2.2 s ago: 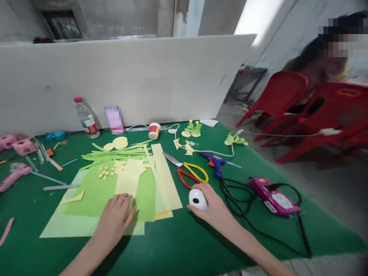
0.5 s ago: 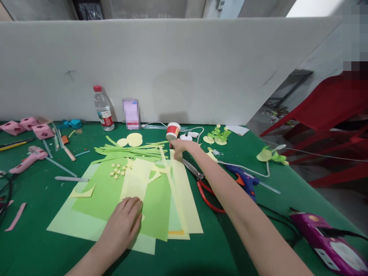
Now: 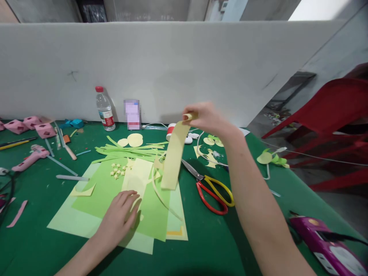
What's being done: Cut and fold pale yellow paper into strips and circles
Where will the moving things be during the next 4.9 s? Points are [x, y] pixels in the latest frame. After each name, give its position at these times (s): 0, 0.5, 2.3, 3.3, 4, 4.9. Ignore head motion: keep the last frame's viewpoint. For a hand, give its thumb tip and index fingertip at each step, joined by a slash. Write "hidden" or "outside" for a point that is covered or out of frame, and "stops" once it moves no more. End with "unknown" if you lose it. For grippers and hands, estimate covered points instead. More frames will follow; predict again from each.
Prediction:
wide pale yellow paper strip: [174, 152] [182, 195] [147, 192] [147, 190] [140, 173] [144, 182]
thin pale yellow paper strip: [155, 186] hidden [158, 195] stops
left hand: [136, 206]/[141, 197] [154, 221]/[151, 190] [170, 156]/[166, 161] [161, 149]/[160, 152] [143, 131]/[142, 133] [161, 143]/[156, 146]
right hand: [184, 122]/[181, 122] [237, 207]/[240, 225] [189, 175]/[190, 188] [166, 168]/[164, 168] [166, 174]/[164, 181] [214, 132]/[216, 134]

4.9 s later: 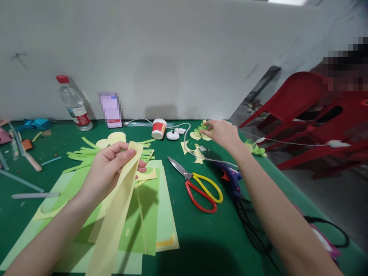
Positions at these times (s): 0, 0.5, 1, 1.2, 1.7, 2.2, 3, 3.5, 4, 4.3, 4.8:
wide pale yellow paper strip: [116, 215] [131, 212] [134, 219] [133, 219] [131, 222] [137, 210] [134, 206] [135, 209] [131, 223] [125, 234] [128, 234]
left hand: [140, 151]/[134, 155] [152, 175]/[147, 182] [158, 185]/[150, 193] [159, 186]/[148, 193] [158, 186]/[151, 192] [156, 180]/[158, 190] [149, 186]/[148, 197] [155, 184]/[149, 198] [162, 191]/[154, 206] [165, 199]/[153, 217] [166, 205]/[157, 216]
right hand: [200, 129]/[202, 130] [158, 181]/[156, 193] [160, 187]/[162, 201] [160, 190]/[162, 202] [160, 189]/[160, 202] [168, 172]/[170, 186] [169, 181]/[170, 193] [178, 164]/[193, 188] [157, 186]/[161, 195] [167, 192]/[176, 201] [163, 197]/[177, 209]

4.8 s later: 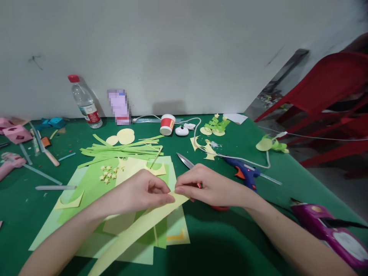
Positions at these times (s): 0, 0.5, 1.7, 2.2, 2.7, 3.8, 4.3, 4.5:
wide pale yellow paper strip: [141, 225] [146, 223] [177, 219] [176, 225] [179, 225] [199, 210] [194, 214] [178, 210]
left hand: [177, 200]/[168, 210] [175, 208]/[170, 222] [169, 219]/[166, 239] [179, 217]/[178, 238] [175, 215]/[168, 229] [156, 210]/[152, 218] [158, 214]/[156, 218] [161, 213]/[158, 218]
right hand: [174, 192]/[189, 204] [195, 188]/[211, 198] [191, 215]/[200, 232] [185, 219]/[189, 223] [184, 215]/[201, 222] [195, 209]/[204, 223] [185, 216]/[206, 214] [177, 218]/[182, 205]

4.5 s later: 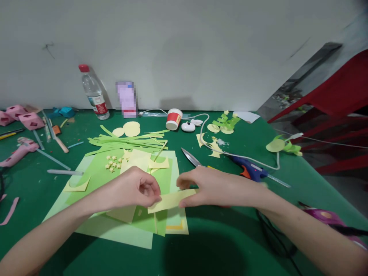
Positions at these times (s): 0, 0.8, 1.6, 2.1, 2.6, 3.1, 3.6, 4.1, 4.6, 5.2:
wide pale yellow paper strip: [178, 199] [175, 192] [165, 176] [177, 172] [161, 166] [182, 187] [172, 186] [171, 186] [183, 192] [152, 180]
left hand: [161, 200]/[158, 205] [155, 182]/[159, 187] [159, 176]/[164, 182] [136, 160]/[138, 168] [98, 147]/[100, 144] [179, 186]/[166, 193] [165, 191]/[157, 199] [158, 190]/[150, 197] [167, 199]/[156, 207] [127, 184]/[121, 197]
right hand: [177, 206]/[182, 195] [171, 189]/[183, 205] [167, 173]/[165, 176] [184, 171]/[182, 174] [205, 173]/[203, 177] [189, 185]/[187, 193] [199, 175]/[192, 169] [194, 178]/[189, 178] [171, 195]/[169, 203] [204, 179]/[205, 183]

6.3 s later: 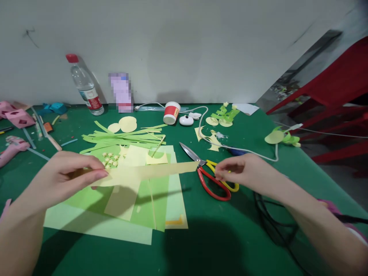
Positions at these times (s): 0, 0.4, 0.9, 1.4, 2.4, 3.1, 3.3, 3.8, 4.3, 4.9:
wide pale yellow paper strip: [148, 172] [165, 198] [164, 197] [181, 186] [182, 177] [168, 187] [178, 182] [171, 183] [167, 186] [164, 189]
left hand: [115, 175]/[111, 179] [158, 196]/[162, 197] [160, 194]/[162, 197] [119, 166]/[119, 166] [119, 156]/[118, 157] [151, 181]/[152, 183] [126, 170]/[127, 171] [159, 192]/[164, 190] [153, 195]/[162, 195] [151, 196]/[158, 198]
right hand: [215, 174]/[215, 179] [178, 202]/[172, 205] [172, 193]/[173, 207] [201, 186]/[198, 198] [199, 180]/[195, 189] [174, 186]/[173, 196] [186, 184]/[182, 191] [183, 184]/[175, 182] [172, 182]/[168, 187] [163, 189]/[161, 192]

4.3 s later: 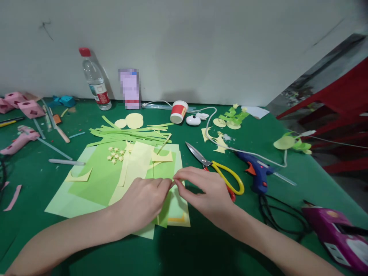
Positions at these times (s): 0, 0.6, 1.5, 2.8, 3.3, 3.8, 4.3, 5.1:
wide pale yellow paper strip: [173, 182] [171, 184] [157, 171] [164, 182] [154, 182] [186, 146] [209, 160] [213, 172]
left hand: [159, 190]/[167, 190] [157, 191]/[163, 193] [133, 180]/[133, 190] [162, 172]/[161, 182] [157, 176]/[139, 181] unknown
right hand: [179, 178]/[175, 183] [170, 185]/[168, 187] [216, 156]/[217, 156] [164, 177]/[162, 167] [190, 138]/[194, 144] [254, 111]/[259, 119] [208, 170]/[202, 180] [221, 173]/[218, 180]

